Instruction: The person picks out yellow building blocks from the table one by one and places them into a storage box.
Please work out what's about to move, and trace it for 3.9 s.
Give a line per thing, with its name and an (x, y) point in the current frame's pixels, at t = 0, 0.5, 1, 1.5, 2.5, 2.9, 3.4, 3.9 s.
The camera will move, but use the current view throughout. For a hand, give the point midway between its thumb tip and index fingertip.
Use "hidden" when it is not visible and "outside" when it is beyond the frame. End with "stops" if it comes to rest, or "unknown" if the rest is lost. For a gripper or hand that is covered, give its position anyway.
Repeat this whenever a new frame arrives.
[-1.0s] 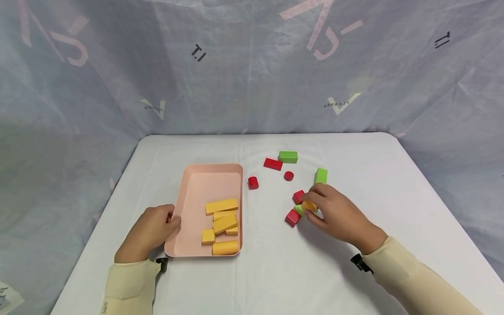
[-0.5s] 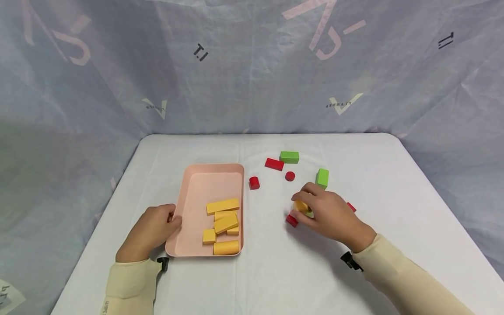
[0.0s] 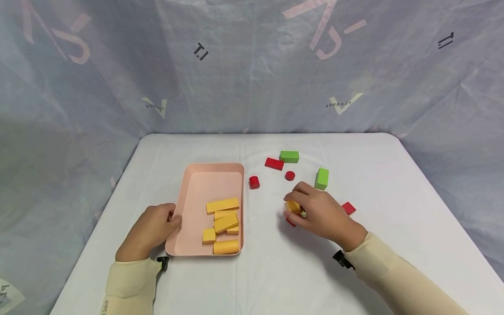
small yellow building block: (293, 207) (283, 206) (273, 205) (262, 207) (244, 216) (237, 221) (231, 226) hidden
right hand: (287, 210) (277, 210) (267, 210) (256, 212) (238, 221) (232, 228) (226, 232) unknown

